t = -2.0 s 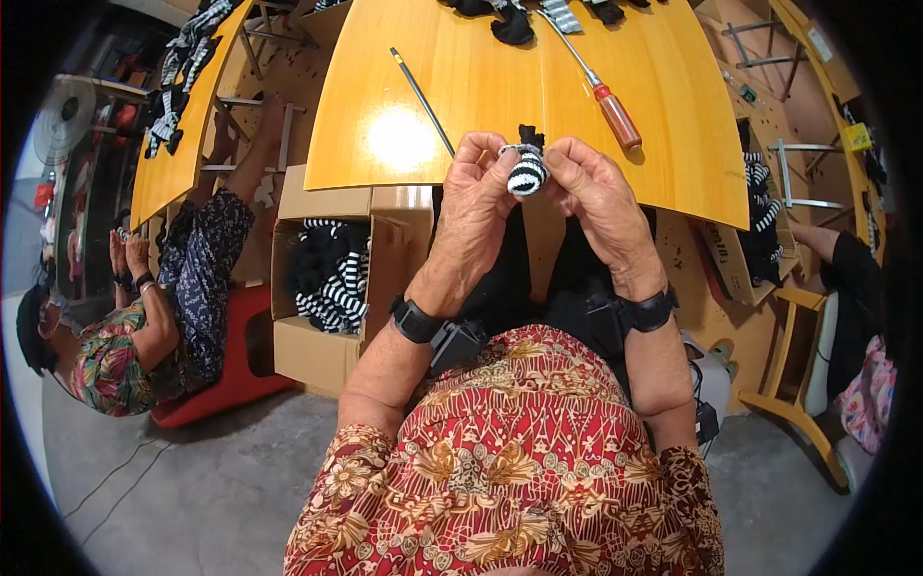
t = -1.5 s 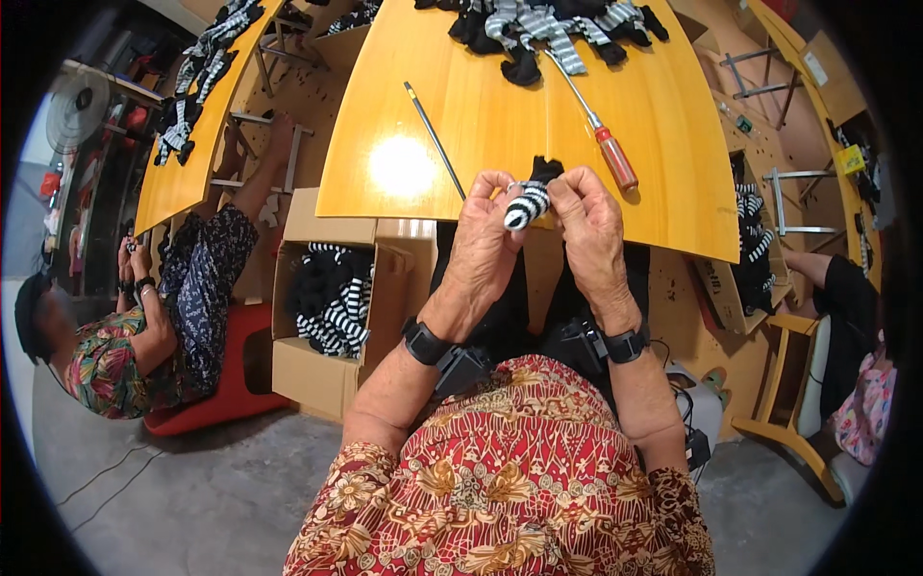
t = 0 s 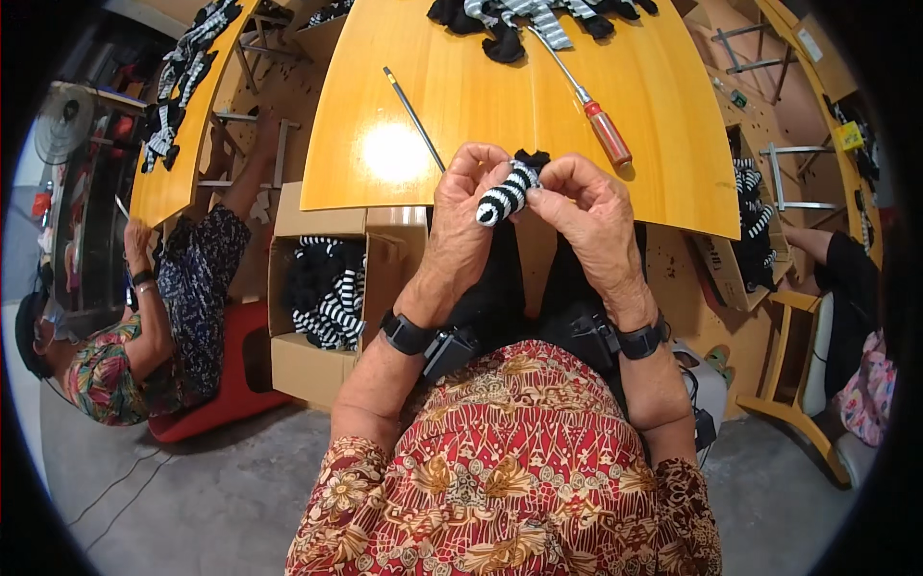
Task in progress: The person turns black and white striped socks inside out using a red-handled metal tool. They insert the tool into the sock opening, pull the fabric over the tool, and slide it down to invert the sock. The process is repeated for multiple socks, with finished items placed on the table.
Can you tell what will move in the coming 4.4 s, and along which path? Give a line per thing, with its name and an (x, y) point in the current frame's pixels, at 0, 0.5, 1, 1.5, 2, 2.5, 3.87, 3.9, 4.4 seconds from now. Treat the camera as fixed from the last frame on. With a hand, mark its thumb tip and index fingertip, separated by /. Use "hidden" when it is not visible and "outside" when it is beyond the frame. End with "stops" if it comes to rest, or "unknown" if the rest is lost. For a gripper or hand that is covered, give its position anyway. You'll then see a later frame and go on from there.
black and white striped sock: (509, 192) (525, 193) (546, 212) (543, 237) (504, 224) (523, 202) (523, 224) (528, 231) (520, 243)
left hand: (502, 162)/(509, 160) (505, 178)/(508, 165) (517, 201)/(533, 188) (528, 245)/(530, 232) (504, 196)/(508, 185) (496, 193)/(507, 182) (501, 194)/(508, 190) (503, 197)/(510, 191) (498, 225)/(510, 189)
right hand: (534, 192)/(542, 194) (546, 193)/(543, 184) (560, 178)/(557, 174) (543, 205)/(538, 199) (533, 212)/(527, 214) (544, 192)/(543, 189) (536, 215)/(536, 217) (536, 217)/(535, 219) (527, 232)/(518, 216)

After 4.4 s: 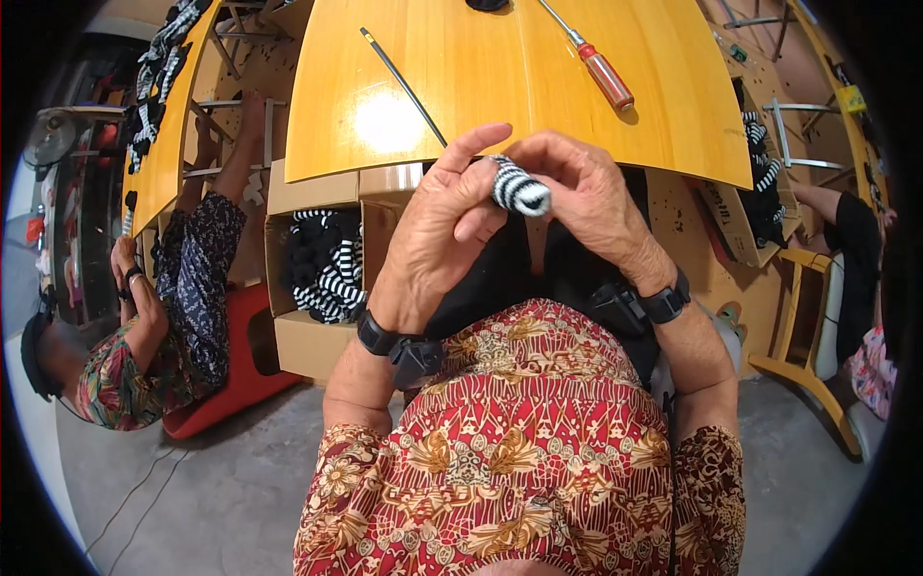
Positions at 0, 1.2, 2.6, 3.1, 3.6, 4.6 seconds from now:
black and white striped sock: (518, 189) (524, 150) (432, 102) (426, 80) (435, 67) (431, 35)
red-handled screwdriver: (584, 49) (584, 49) (585, 214) (564, 211) (581, 197) (556, 181)
left hand: (492, 169)/(503, 131) (498, 169)/(495, 122) (395, 79)/(428, 77) (426, 64)/(446, 63) (464, 68)/(512, 87) outside
right hand: (526, 177)/(514, 160) (538, 145)/(533, 145) (620, 263)/(609, 208) (594, 257)/(589, 205) (611, 242)/(604, 187) (582, 233)/(581, 175)

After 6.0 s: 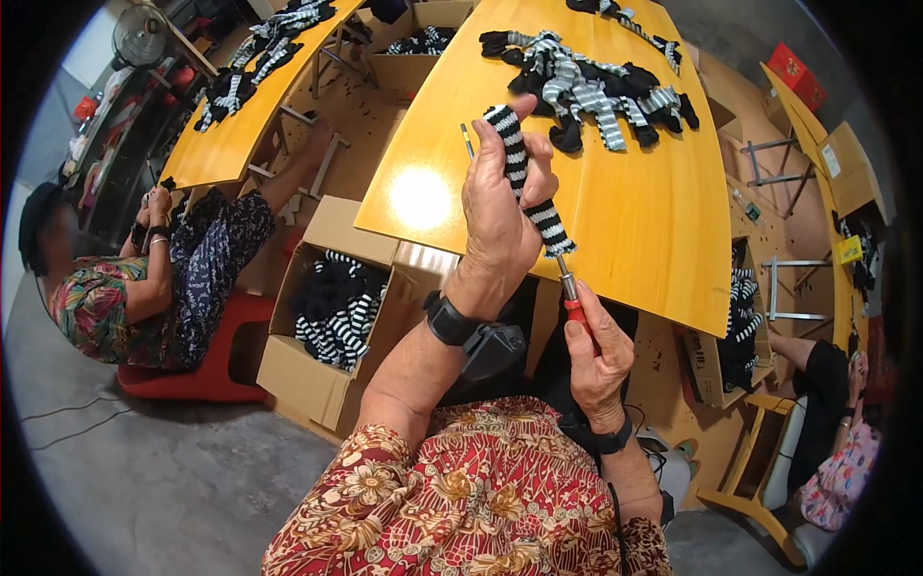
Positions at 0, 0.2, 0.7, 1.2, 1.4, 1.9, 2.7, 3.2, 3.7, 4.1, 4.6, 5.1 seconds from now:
black and white striped sock: (525, 181) (521, 187) (512, 186) (508, 190) (508, 197) (531, 207) (483, 184) (487, 179) (527, 170) (472, 168) (501, 177) (518, 189)
red-handled screwdriver: (567, 279) (575, 279) (576, 283) (571, 288) (563, 293) (566, 299) (559, 290) (552, 294) (560, 286) (534, 279) (561, 284) (569, 301)
left hand: (474, 123)/(527, 102) (470, 124)/(537, 102) (457, 134)/(532, 102) (463, 117)/(503, 95) (454, 108)/(494, 86) (510, 114)/(521, 86) (427, 114)/(506, 85) (436, 116)/(492, 87) (507, 148)/(539, 132) (451, 100)/(491, 95) (504, 148)/(546, 142) (479, 136)/(476, 130)
right hand: (574, 320)/(585, 281) (585, 320)/(590, 281) (588, 320)/(583, 281) (577, 309)/(578, 266) (564, 318)/(574, 274) (566, 319)/(572, 281) (567, 319)/(567, 281) (558, 329)/(563, 289) (559, 299)/(566, 264) (544, 313)/(550, 271) (562, 300)/(565, 265) (576, 314)/(577, 274)

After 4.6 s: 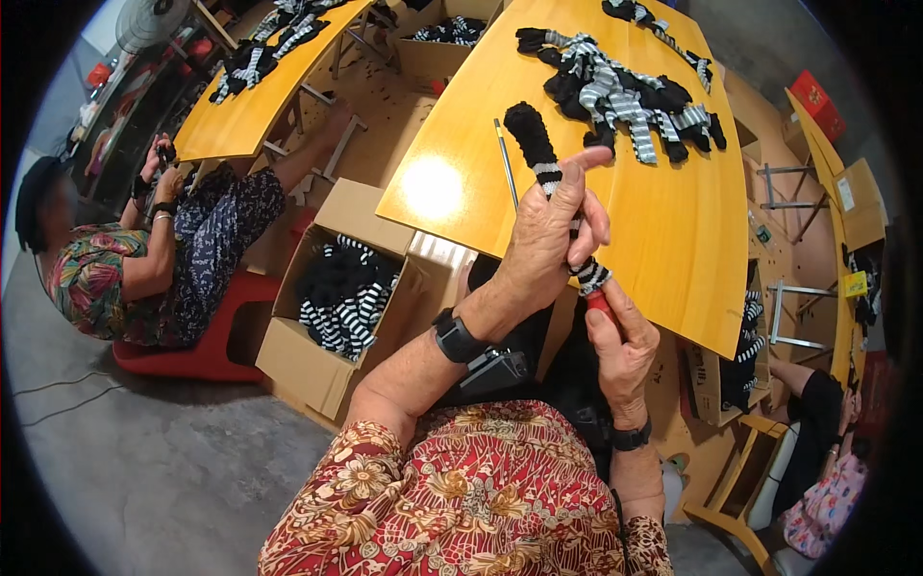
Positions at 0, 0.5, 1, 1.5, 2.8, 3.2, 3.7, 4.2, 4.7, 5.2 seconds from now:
black and white striped sock: (552, 187) (568, 201) (574, 208) (570, 195) (592, 275) (578, 282) (571, 279) (584, 234) (578, 246) (592, 244)
red-handled screwdriver: (596, 300) (603, 318) (608, 316) (596, 296) (631, 355) (621, 360) (615, 357) (619, 349) (618, 345) (623, 352)
left hand: (563, 159)/(599, 156) (534, 142)/(531, 135) (547, 139)/(550, 122) (547, 141)/(539, 138) (540, 229)/(581, 206) (537, 210)/(550, 201) (524, 217)/(536, 202) (519, 184)/(520, 176) (543, 193)/(541, 160) (546, 181)/(560, 169)
right hand: (596, 316)/(602, 281) (609, 331)/(612, 291) (607, 328)/(611, 292) (600, 311)/(603, 275) (649, 350)/(619, 323) (639, 356)/(609, 328) (628, 357)/(608, 325) (626, 362)/(622, 324) (620, 356)/(621, 319) (624, 362)/(630, 323)

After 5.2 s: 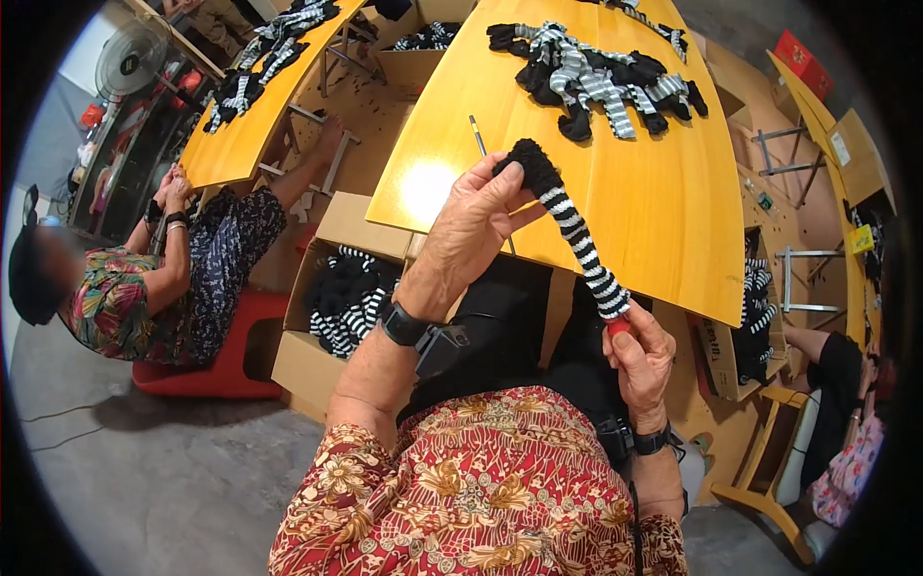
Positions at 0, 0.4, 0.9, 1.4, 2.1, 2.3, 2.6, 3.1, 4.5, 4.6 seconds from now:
black and white striped sock: (567, 220) (566, 226) (576, 213) (579, 205) (567, 202) (572, 203) (568, 207) stops
red-handled screwdriver: (617, 327) (616, 331) (616, 326) (614, 317) (602, 316) (606, 318) (607, 317) (597, 306) stops
left hand: (512, 164)/(527, 152) (525, 161)/(539, 139) (529, 144)/(541, 126) (536, 140)/(550, 130) (526, 139)/(542, 137) (539, 152)/(553, 149) (529, 144)/(550, 143) (530, 154)/(554, 153) (528, 144)/(518, 117) (530, 147)/(520, 119)
right hand: (619, 337)/(621, 297) (618, 341)/(619, 304) (618, 333)/(623, 297) (613, 327)/(623, 291) (600, 326)/(617, 280) (600, 320)/(613, 276) (606, 320)/(608, 279) (595, 311)/(602, 270) (611, 319)/(604, 284) (609, 318)/(604, 283)

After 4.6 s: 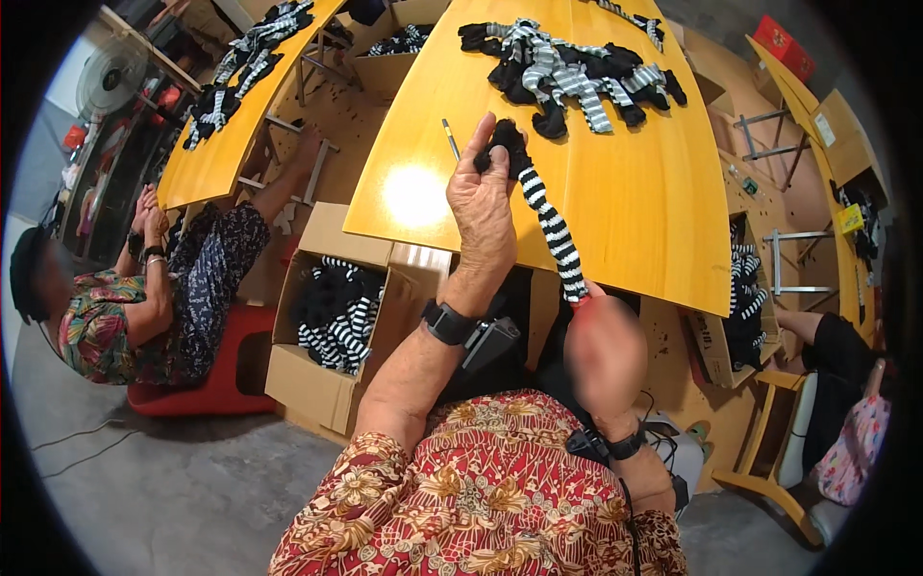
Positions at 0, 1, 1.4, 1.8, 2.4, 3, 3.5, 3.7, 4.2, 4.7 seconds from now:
black and white striped sock: (539, 206) (532, 190) (554, 192) (534, 190) (558, 189) (556, 193) (559, 191) (545, 195) stops
red-handled screwdriver: (584, 310) (581, 292) (589, 291) (591, 298) (592, 292) (609, 295) (611, 287) (608, 295) (593, 287) (606, 286)
left hand: (503, 148)/(492, 120) (498, 142)/(509, 126) (529, 158)/(538, 147) (497, 128)/(519, 119) (536, 155)/(548, 142) (523, 139)/(542, 116) (521, 150)/(530, 129) (505, 142)/(521, 132) (530, 156)/(541, 148) (517, 145)/(538, 142)
right hand: (593, 317)/(586, 282) (585, 299)/(584, 263) (593, 300)/(592, 263) (591, 308)/(599, 268) (590, 301)/(604, 262) (615, 301)/(607, 266) (612, 295)/(616, 260) (606, 302)/(610, 265) (592, 293)/(597, 258) (614, 289)/(607, 257)

